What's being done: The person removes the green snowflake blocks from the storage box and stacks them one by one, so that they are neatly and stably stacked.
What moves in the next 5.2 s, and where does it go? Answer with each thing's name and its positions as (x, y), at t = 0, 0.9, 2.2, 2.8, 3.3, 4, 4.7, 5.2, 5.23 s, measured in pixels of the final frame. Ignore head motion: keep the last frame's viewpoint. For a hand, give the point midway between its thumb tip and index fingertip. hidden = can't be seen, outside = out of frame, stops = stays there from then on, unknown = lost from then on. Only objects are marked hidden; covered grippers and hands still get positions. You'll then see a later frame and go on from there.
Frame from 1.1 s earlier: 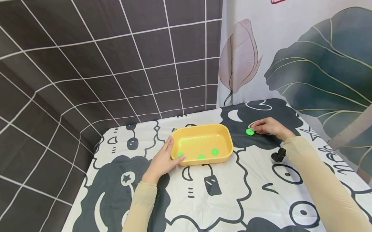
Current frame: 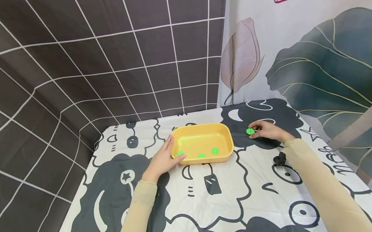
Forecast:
right hand: (252, 132) (252, 132) (252, 132) (253, 132) (254, 128) (231, 114) (208, 125) (209, 135) (209, 135)

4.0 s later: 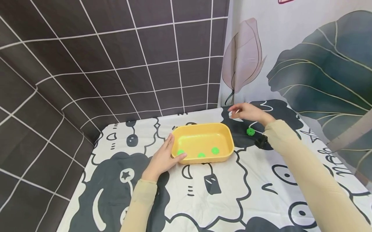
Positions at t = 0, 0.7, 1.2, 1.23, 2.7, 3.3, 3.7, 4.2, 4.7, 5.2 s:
right hand: (232, 114) (209, 125) (210, 135) (210, 135) (216, 152) (217, 153) (218, 153) (218, 153) (218, 151) (216, 146)

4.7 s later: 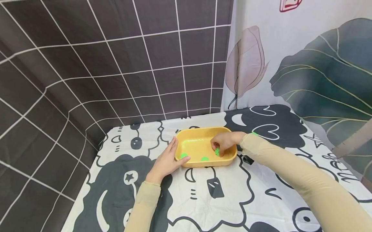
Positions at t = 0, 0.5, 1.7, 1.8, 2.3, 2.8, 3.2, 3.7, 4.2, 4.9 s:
green snowflake block: (217, 151) (216, 148) (225, 125) (227, 123) (236, 120) (246, 122) (252, 126) (254, 132) stops
right hand: (221, 154) (220, 150) (229, 125) (231, 123) (240, 118) (250, 119) (257, 123) (259, 128) (259, 131) (260, 131)

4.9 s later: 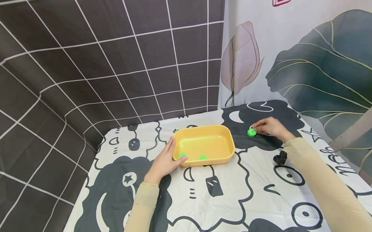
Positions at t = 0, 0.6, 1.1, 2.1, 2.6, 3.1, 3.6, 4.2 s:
right hand: (257, 128) (255, 131) (253, 134) (252, 134) (252, 134) (252, 133) (248, 123) (228, 117)

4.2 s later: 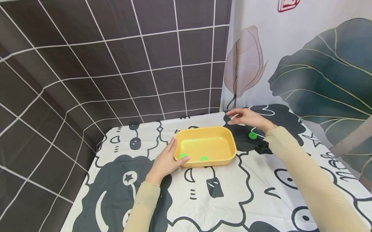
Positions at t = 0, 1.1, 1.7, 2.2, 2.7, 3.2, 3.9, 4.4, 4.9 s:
right hand: (231, 119) (203, 130) (202, 141) (204, 150) (206, 156) (206, 158) (203, 155) stops

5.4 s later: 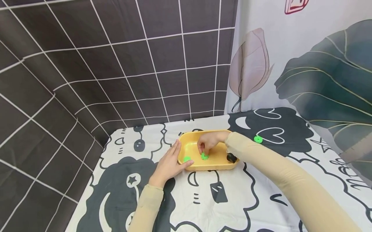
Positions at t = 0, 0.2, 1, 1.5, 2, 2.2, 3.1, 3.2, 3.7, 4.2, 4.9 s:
green snowflake block: (205, 156) (205, 154) (215, 135) (226, 129) (241, 125) (246, 125) (256, 130) (257, 130) (258, 133) (258, 136) (259, 137)
right hand: (207, 155) (207, 153) (218, 133) (230, 126) (245, 122) (250, 122) (262, 126) (263, 127) (265, 130) (265, 133) (265, 135)

